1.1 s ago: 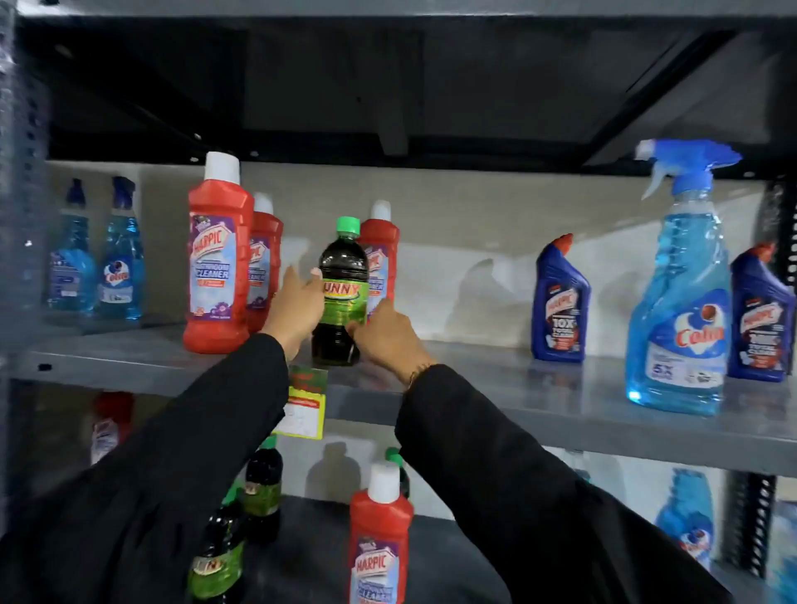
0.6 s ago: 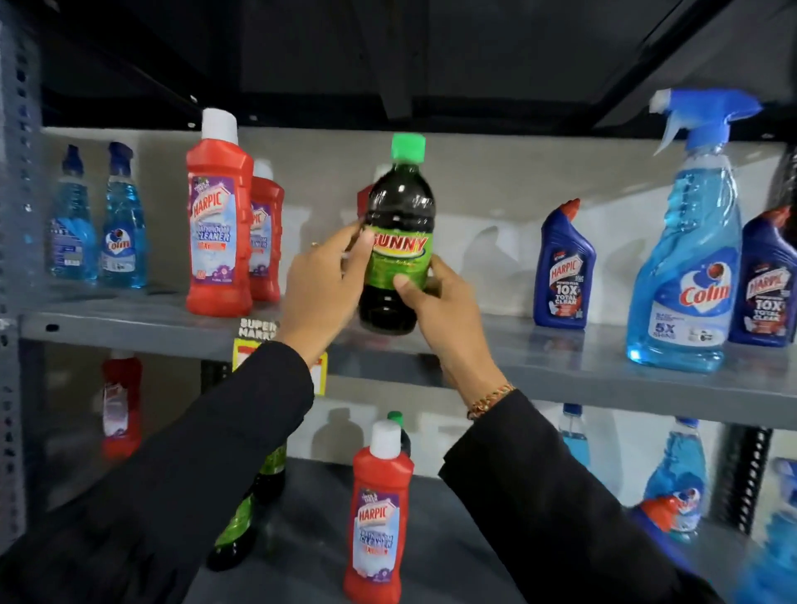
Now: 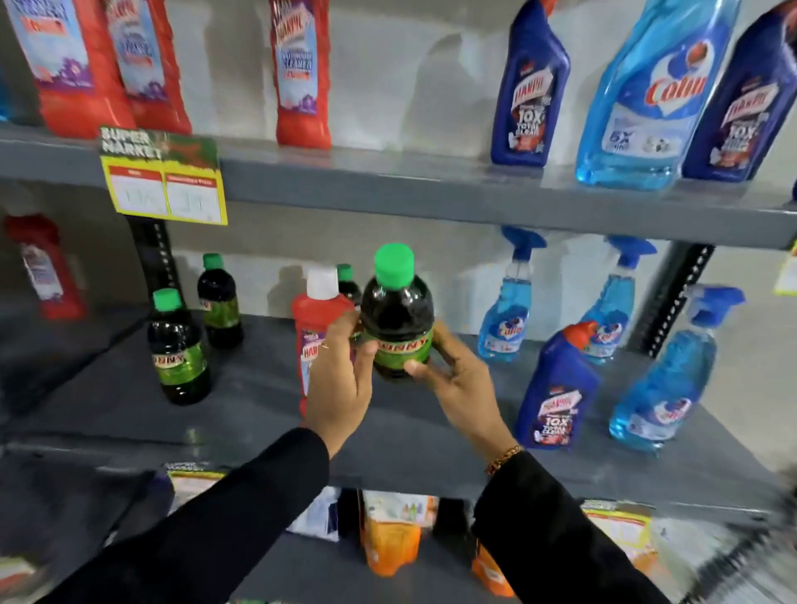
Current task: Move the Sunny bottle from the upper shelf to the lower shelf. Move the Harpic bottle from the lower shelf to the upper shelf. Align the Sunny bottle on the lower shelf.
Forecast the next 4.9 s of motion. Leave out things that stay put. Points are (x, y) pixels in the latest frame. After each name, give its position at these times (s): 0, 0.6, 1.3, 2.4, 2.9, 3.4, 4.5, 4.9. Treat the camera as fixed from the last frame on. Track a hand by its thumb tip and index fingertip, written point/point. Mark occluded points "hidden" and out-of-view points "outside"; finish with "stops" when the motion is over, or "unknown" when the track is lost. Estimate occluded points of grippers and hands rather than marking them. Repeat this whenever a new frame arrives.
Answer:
dark Sunny bottle with green cap: (397, 318) (404, 372) (381, 355) (381, 355) (381, 355) (406, 374) (365, 367) (365, 367)
red Harpic bathroom cleaner bottle: (319, 336) (319, 336) (318, 360) (255, 0) (259, 10) stops
blue Colin spray bottle: (656, 81) (656, 81) (656, 81) (656, 81) (656, 81) (656, 81) (656, 81) (644, 38)
left hand: (371, 333)/(366, 306) (384, 386)/(382, 375) (298, 361)/(308, 356) (226, 10)/outside (126, 64)/(140, 56) (390, 368)/(388, 355) (462, 171)/(472, 148) (670, 21)/(649, 3)
right hand: (406, 364)/(418, 318) (409, 414)/(421, 382) (330, 415)/(331, 381) (260, 55)/(278, 32) (273, 106)/(254, 26) (406, 412)/(424, 372) (570, 161)/(570, 132) (669, 119)/(700, 76)

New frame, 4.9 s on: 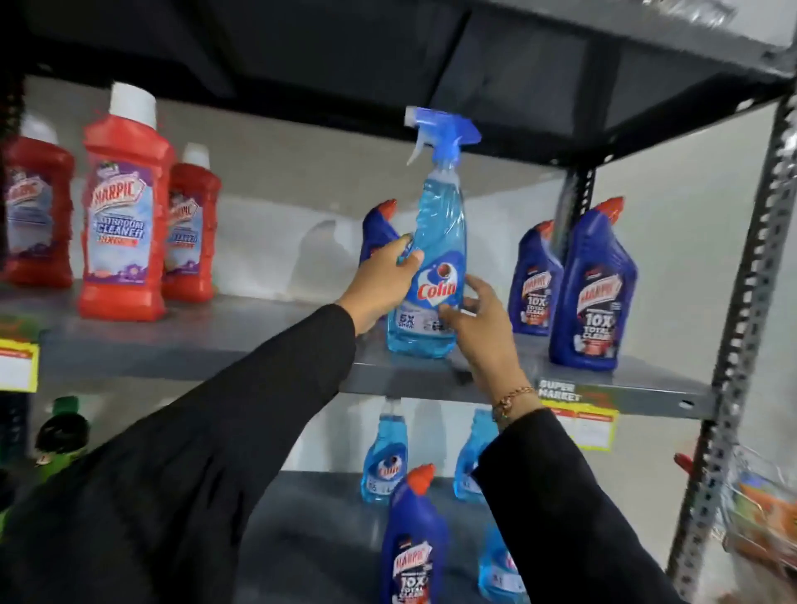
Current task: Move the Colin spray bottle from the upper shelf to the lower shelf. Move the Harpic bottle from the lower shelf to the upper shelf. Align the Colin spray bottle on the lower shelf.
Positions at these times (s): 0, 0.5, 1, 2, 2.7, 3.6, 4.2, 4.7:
blue Colin spray bottle: (432, 249) (413, 314) (315, 524) (320, 525) (320, 525) (320, 525) (320, 514) (398, 516)
dark blue Harpic toilet cleaner bottle: (413, 544) (413, 544) (413, 544) (416, 538) (431, 351) (410, 267) stops
left hand: (422, 251)/(417, 236) (389, 361)/(391, 316) (300, 548)/(300, 504) (400, 542)/(391, 517) (416, 335)/(405, 300) (377, 263)/(371, 228) (318, 497)/(306, 475) (400, 496)/(386, 477)
right hand: (439, 309)/(460, 280) (428, 425)/(460, 376) (330, 585)/(339, 548) (423, 592)/(433, 542) (457, 376)/(492, 340) (428, 305)/(442, 281) (320, 566)/(329, 522) (407, 560)/(417, 524)

